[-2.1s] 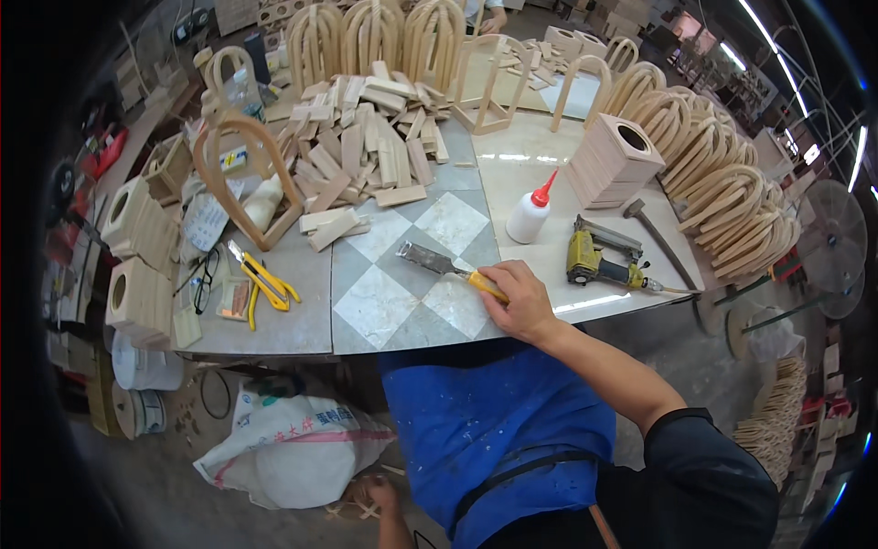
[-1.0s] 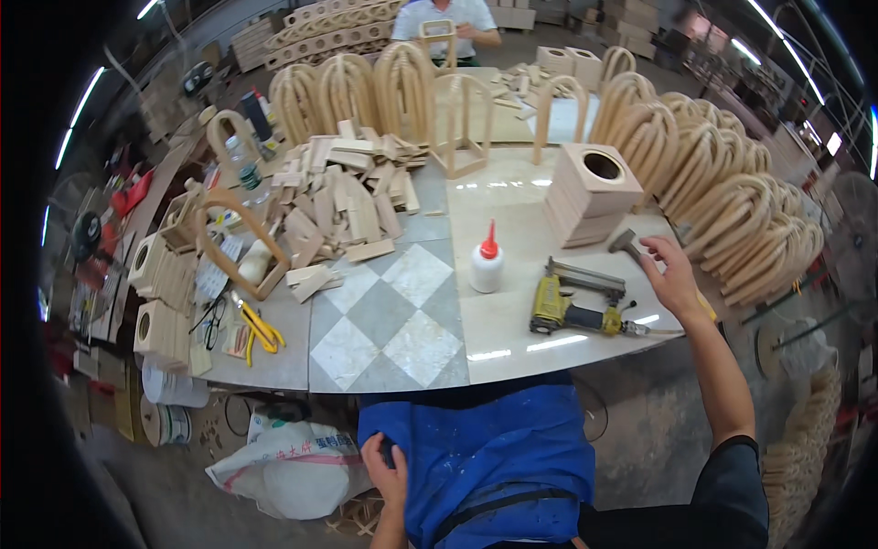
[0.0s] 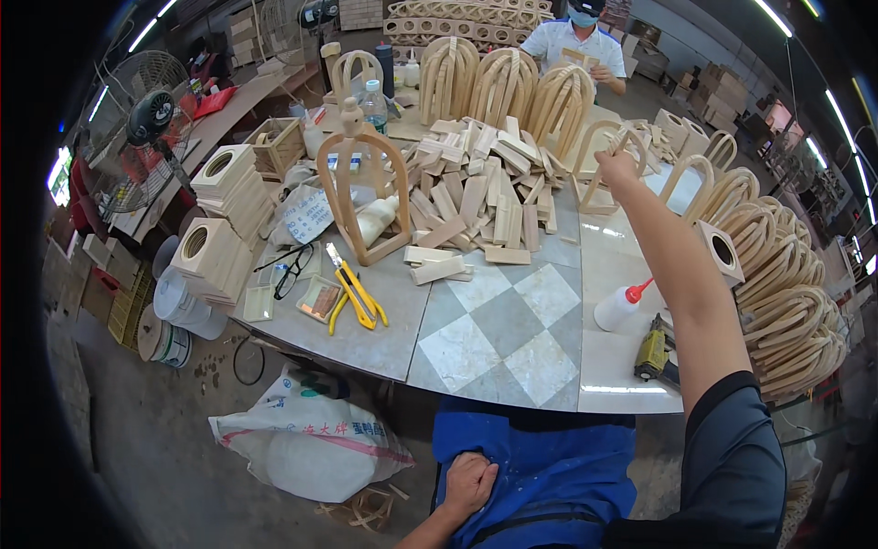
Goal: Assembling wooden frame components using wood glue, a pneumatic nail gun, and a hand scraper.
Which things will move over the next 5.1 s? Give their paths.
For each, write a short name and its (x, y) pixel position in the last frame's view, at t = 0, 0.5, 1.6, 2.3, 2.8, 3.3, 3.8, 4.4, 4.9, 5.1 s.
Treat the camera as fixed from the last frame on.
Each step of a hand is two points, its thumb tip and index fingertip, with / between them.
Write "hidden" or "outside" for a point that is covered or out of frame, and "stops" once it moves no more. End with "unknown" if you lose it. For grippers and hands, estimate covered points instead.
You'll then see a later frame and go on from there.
arched wooden lantern frame: (608, 167) (594, 184) (515, 371) (509, 388) (531, 405) (567, 386) (581, 395) (583, 400) stops
white glue bottle with red nozzle: (619, 307) (619, 307) (619, 307) (612, 302) (611, 300) (729, 369) (723, 448) (715, 451) stops
left hand: (496, 467)/(487, 477) (503, 465)/(498, 467) (514, 457)/(468, 416) (549, 460)/(445, 406) (556, 474)/(471, 421) (576, 468)/(510, 394) (592, 478)/(555, 408) (591, 480)/(561, 412) (585, 475)/(557, 409) (585, 477)/(557, 410)
right hand: (576, 144)/(581, 148) (658, 230)/(642, 219) (554, 447)/(519, 469) (626, 313)/(587, 307) (630, 291)/(600, 291) (751, 389)/(712, 321) (701, 513)/(721, 402) (694, 509)/(706, 406) (693, 503)/(698, 404) (700, 495)/(702, 402)

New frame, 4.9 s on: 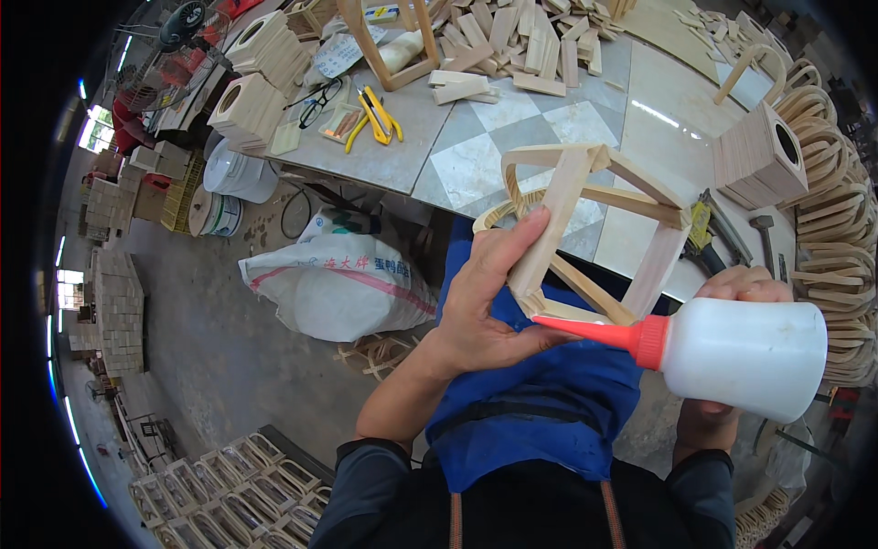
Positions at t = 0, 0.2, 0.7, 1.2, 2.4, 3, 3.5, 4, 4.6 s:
arched wooden lantern frame: (587, 233) (587, 236) (586, 240) (584, 249) (585, 256) (576, 253) (566, 242) (566, 233) (565, 223)
white glue bottle with red nozzle: (731, 355) (735, 349) (748, 321) (766, 280) (796, 269) (801, 283) (792, 300) (777, 320) (767, 344)
left hand: (568, 327)/(533, 208) (569, 332)/(534, 210) (574, 340)/(544, 223) (564, 344)/(536, 225) (556, 343)/(508, 218) (553, 338)/(497, 212) (554, 331)/(481, 202) (553, 324)/(475, 193) (554, 312)/(470, 183)
right hand: (687, 424)/(729, 277) (699, 418)/(734, 280) (697, 377)/(743, 253) (743, 319)/(779, 227) (773, 301)/(803, 248) (780, 316)/(811, 267) (768, 341)/(803, 283) (751, 346)/(797, 289) (745, 380)/(783, 299)

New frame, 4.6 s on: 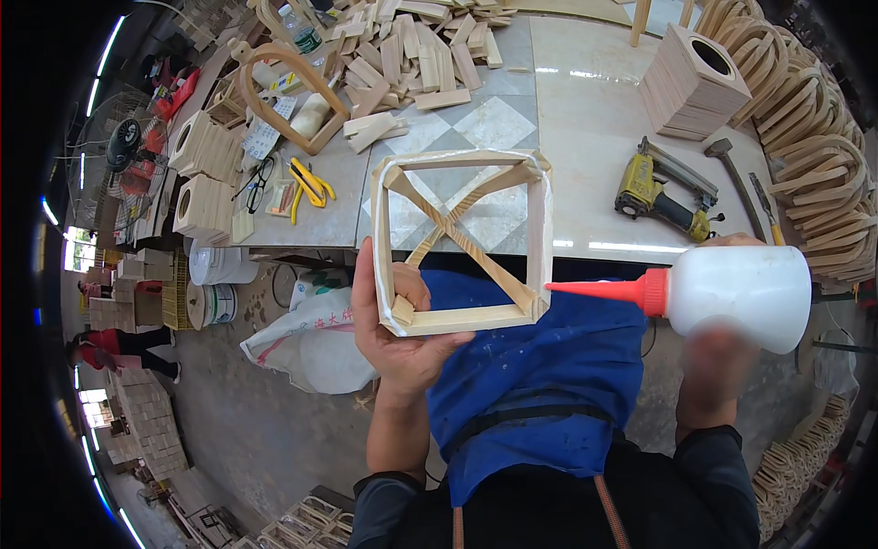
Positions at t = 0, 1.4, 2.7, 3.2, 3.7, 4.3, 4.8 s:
arched wooden lantern frame: (461, 240) (505, 240) (406, 238) (410, 233) (366, 245) (375, 281) (422, 276)
white glue bottle with red nozzle: (727, 296) (704, 328) (749, 197) (764, 211) (747, 214) stops
left hand: (477, 328)/(364, 235) (516, 333)/(417, 238) (404, 320)/(324, 249) (412, 316)/(330, 244) (387, 328)/(296, 265) (407, 351)/(321, 291) (450, 345)/(371, 284)
right hand: (710, 344)/(743, 233) (635, 389)/(715, 265) (759, 196)/(738, 181) (762, 210)/(753, 192) (730, 98)/(724, 71) (733, 87)/(728, 73) (731, 88)/(724, 73)

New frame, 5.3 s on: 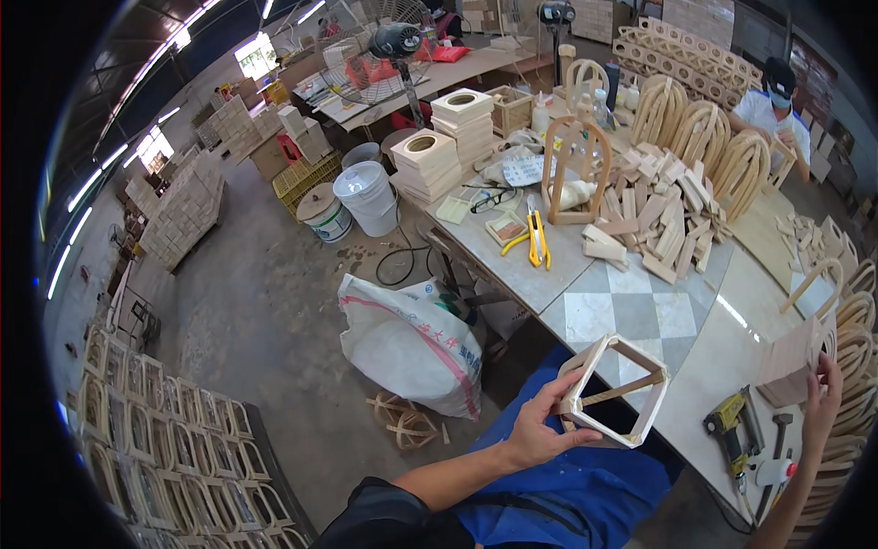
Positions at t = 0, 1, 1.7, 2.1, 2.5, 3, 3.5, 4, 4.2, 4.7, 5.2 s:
arched wooden lantern frame: (613, 391) (616, 406) (601, 393) (597, 393) (593, 394) (601, 404) (614, 401) (612, 403) (599, 404) (592, 397) (603, 401)
square wooden panel with round hole: (823, 351) (648, 406) (645, 397) (646, 400) (643, 400) (637, 410) (632, 397) (623, 403) (617, 401) (608, 397) (607, 401)
left hand: (599, 437)/(583, 371) (609, 460)/(607, 400) (605, 445)/(593, 382) unknown
right hand: (805, 380)/(814, 356) (627, 461)/(636, 432) (636, 445)/(636, 417) (635, 449)/(636, 420) (611, 460)/(626, 431) (603, 466)/(614, 436) (600, 455)/(606, 426) (591, 457)/(602, 424) (603, 466)/(629, 427) (598, 463)/(641, 425) (597, 464)/(639, 431)

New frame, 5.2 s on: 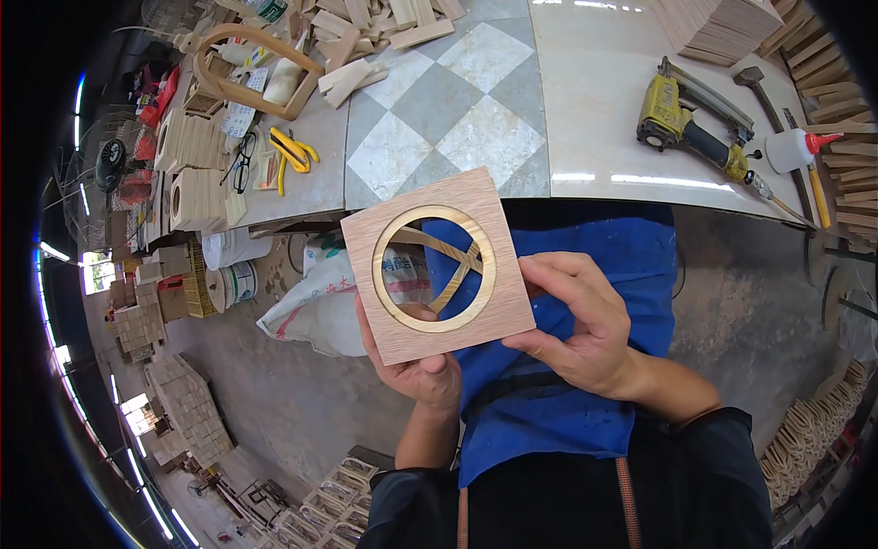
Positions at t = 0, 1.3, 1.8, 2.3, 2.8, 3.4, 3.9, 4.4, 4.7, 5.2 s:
arched wooden lantern frame: (439, 266) (448, 262) (454, 258) (412, 277) (402, 260) (386, 264) stops
square wooden panel with round hole: (436, 268) (449, 259) (457, 255) (409, 277) (386, 248) (376, 262) (383, 264) (388, 264) stops
left hand: (437, 363)/(359, 292) (452, 357)/(367, 303) (453, 349)/(370, 294) (362, 358)/(329, 273) (360, 359)/(318, 308) (388, 360)/(325, 310) unknown
right hand: (505, 345)/(519, 266) (511, 332)/(529, 261) (512, 328)/(532, 261) (527, 259)/(518, 184) (479, 255)/(460, 202) (468, 307)/(464, 240) (465, 310)/(460, 248) (472, 303)/(468, 254) stops

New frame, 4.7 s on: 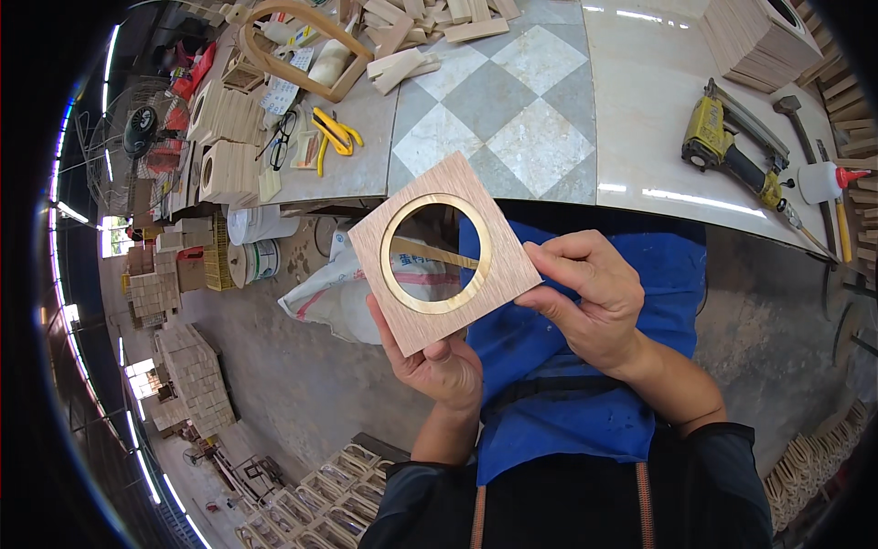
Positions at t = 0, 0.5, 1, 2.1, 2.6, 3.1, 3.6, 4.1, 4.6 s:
arched wooden lantern frame: (439, 255) (439, 255) (440, 252) (475, 312) (477, 318) (472, 322) (481, 322) (508, 297) (415, 178)
square wooden panel with round hole: (440, 254) (441, 252) (439, 257) (475, 316) (477, 326) (459, 366) (469, 376) (494, 327) (409, 170)
right hand: (519, 302)/(523, 255) (520, 302)/(524, 256) (527, 324)/(527, 276) (560, 331)/(533, 264) (560, 338)/(536, 279) (546, 398)/(520, 338) (554, 404)/(531, 351) (589, 349)/(578, 272) (732, 186)/(738, 134)

